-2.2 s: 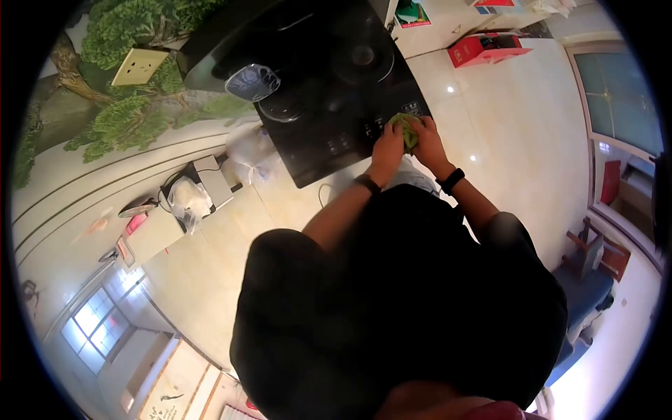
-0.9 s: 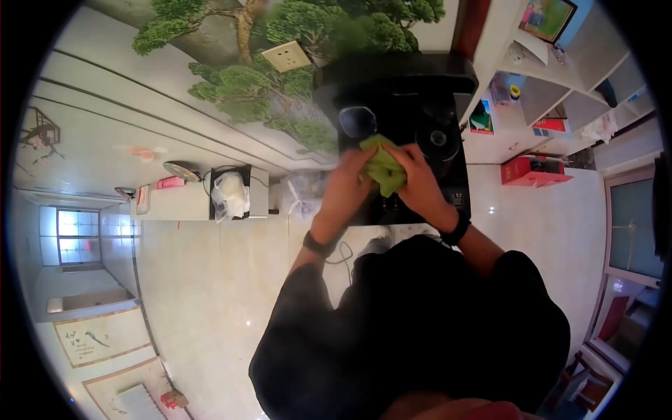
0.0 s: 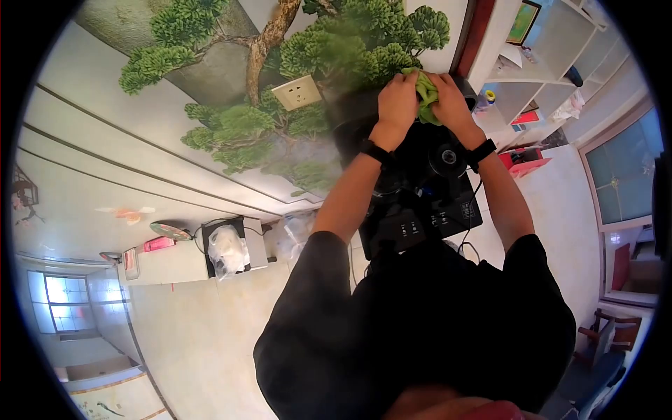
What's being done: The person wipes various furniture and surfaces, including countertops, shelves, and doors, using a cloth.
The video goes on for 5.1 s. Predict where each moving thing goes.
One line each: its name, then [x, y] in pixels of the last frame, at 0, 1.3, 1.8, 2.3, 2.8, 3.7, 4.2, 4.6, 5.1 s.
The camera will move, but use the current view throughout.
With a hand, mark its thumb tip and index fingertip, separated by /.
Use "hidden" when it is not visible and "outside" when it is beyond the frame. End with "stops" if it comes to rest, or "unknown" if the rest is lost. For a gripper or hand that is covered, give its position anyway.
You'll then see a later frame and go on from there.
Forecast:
green cleaning cloth: [423, 94] [485, 88] [502, 46] [470, 79] [437, 130] [376, 243] [335, 255] [241, 198] [217, 126]
left hand: [410, 92]/[414, 73] [476, 84]/[480, 69] [488, 52]/[499, 28] [461, 82]/[467, 65] [416, 136]/[432, 114] [370, 246]/[371, 235] [329, 251]/[336, 238] [238, 209]/[232, 188] [217, 140]/[207, 118]
right hand: [431, 96]/[421, 73] [492, 94]/[486, 69] [502, 52]/[507, 30] [477, 87]/[472, 64] [452, 141]/[440, 113] [381, 249]/[377, 232] [334, 259]/[333, 243] [247, 206]/[243, 187] [221, 130]/[218, 111]

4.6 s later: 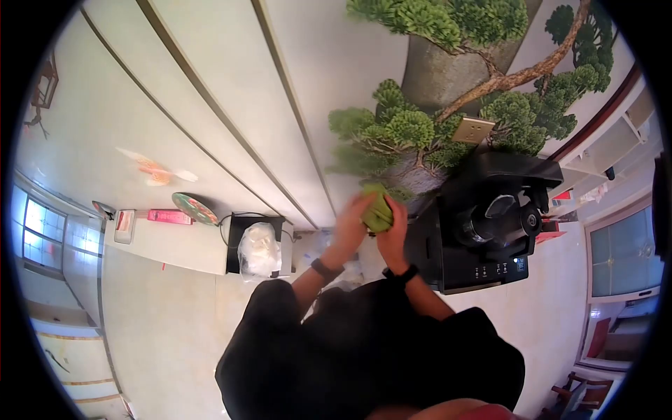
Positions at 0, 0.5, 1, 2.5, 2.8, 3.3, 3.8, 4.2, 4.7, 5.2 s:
green cleaning cloth: [377, 209] [403, 123] [438, 93] [304, 178] [364, 248] [456, 282] [502, 285] [530, 272] [560, 257] [575, 216]
left hand: [364, 220]/[373, 195] [387, 137]/[401, 108] [429, 105]/[440, 77] [298, 187]/[299, 168] [357, 251]/[361, 234] [450, 285]/[459, 272] [495, 289]/[501, 278] [527, 272]/[532, 263] [558, 258]/[562, 249] [573, 225]/[575, 209]
right hand: [377, 219]/[386, 198] [399, 129]/[416, 109] [435, 100]/[452, 79] [309, 180]/[305, 167] [370, 250]/[371, 234] [459, 285]/[462, 276] [504, 289]/[508, 279] [531, 274]/[534, 267] [558, 261]/[561, 251] [574, 222]/[577, 208]

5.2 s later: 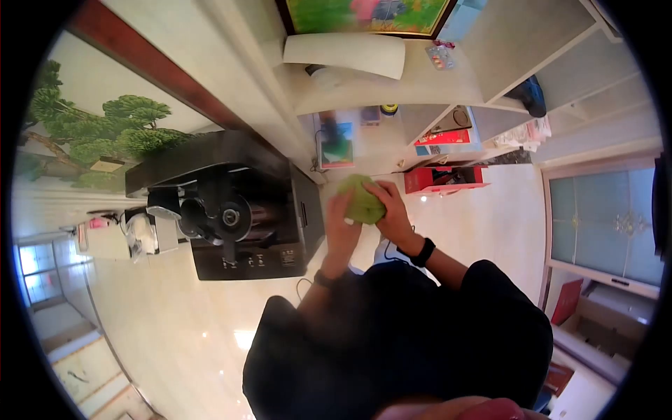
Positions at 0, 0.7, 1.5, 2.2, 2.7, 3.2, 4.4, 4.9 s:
green cleaning cloth: [363, 199] [527, 96] [538, 84] [430, 107] [343, 116] [287, 108] [429, 113] [522, 103]
left hand: [361, 215]/[354, 189] [517, 102]/[538, 83] [530, 89]/[551, 73] [420, 113]/[433, 92] [334, 131]/[339, 102] [285, 124]/[272, 95] [415, 123]/[431, 94] [507, 107]/[524, 89]
right hand: [369, 209]/[367, 184] [522, 98]/[539, 84] [529, 83]/[545, 69] [433, 113]/[440, 92] [355, 120]/[351, 99] [293, 115]/[286, 86] [428, 123]/[438, 100] [516, 103]/[534, 88]

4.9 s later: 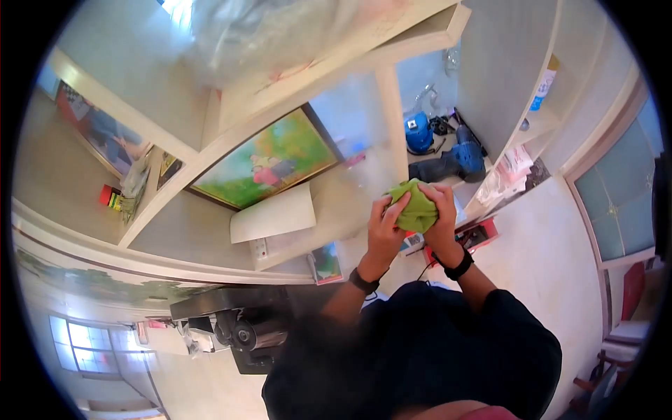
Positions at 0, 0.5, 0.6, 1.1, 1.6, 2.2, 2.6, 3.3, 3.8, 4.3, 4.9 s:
green cleaning cloth: [415, 207] [417, 191] [415, 201] [413, 196] [394, 229] [401, 230] [434, 213] [517, 176] [555, 138] [585, 106] [569, 131]
left hand: [405, 215]/[407, 193] [407, 196]/[406, 177] [410, 207]/[408, 185] [403, 202]/[402, 179] [389, 241]/[389, 218] [395, 245]/[396, 224] [423, 227]/[432, 206] [507, 193]/[514, 169] [550, 145]/[558, 124] [581, 112]/[589, 94] [564, 137]/[571, 120]
right hand: [409, 209]/[420, 182] [414, 197]/[421, 165] [415, 204]/[419, 176] [411, 199]/[419, 170] [399, 232]/[398, 214] [403, 233]/[405, 216] [436, 216]/[438, 199] [521, 181]/[524, 162] [553, 142]/[557, 126] [582, 108]/[586, 95] [567, 132]/[571, 121]

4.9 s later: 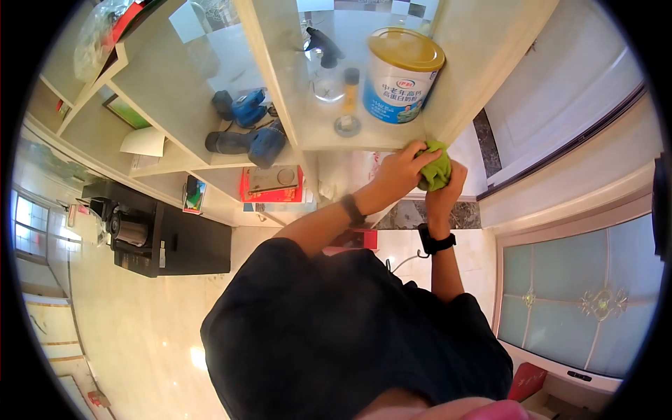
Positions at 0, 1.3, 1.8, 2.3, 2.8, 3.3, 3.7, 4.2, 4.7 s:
green cleaning cloth: [434, 167] [296, 150] [306, 176] [304, 183] [250, 184] [216, 196] [250, 239] [272, 292] [180, 285]
left hand: [420, 170]/[439, 152] [292, 154]/[287, 132] [301, 184]/[300, 167] [294, 191]/[298, 173] [246, 193]/[244, 176] [217, 204]/[209, 190] [244, 238]/[246, 229] [262, 289]/[269, 280] [177, 284]/[178, 273]
right hand: [432, 168]/[445, 155] [305, 153]/[303, 133] [313, 178]/[314, 163] [312, 186]/[312, 172] [253, 189]/[254, 178] [220, 196]/[217, 187] [252, 237]/[252, 231] [277, 293]/[283, 287] [181, 294]/[186, 279]

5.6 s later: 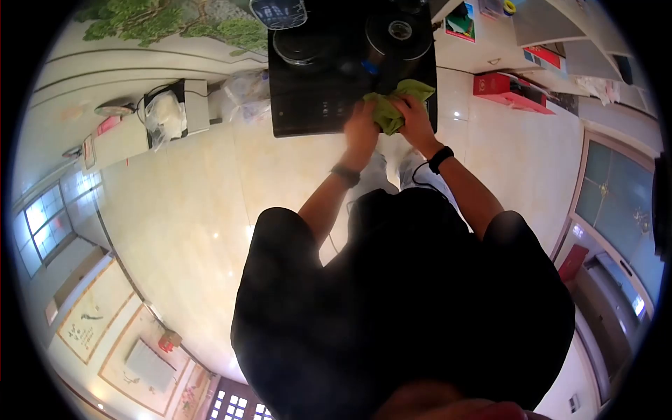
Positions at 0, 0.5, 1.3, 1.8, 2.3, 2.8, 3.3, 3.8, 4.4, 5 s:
green cleaning cloth: [393, 108] [417, 132] [400, 126] [296, 109] [302, 118] [310, 179] [197, 138] [91, 92] [93, 37] outside
left hand: [373, 121]/[374, 102] [398, 142]/[402, 127] [382, 132]/[384, 115] [279, 112]/[280, 97] [282, 119]/[285, 108] [301, 167]/[303, 163] [191, 135]/[192, 120] [97, 107]/[75, 89] [99, 47]/[86, 41] [120, 11]/outside
right hand: [396, 120]/[390, 100] [419, 146]/[418, 127] [404, 131]/[399, 112] [298, 111]/[293, 97] [304, 122]/[301, 106] [308, 177]/[312, 171] [198, 149]/[200, 128] [107, 89]/[88, 79] [99, 40]/[81, 38] outside

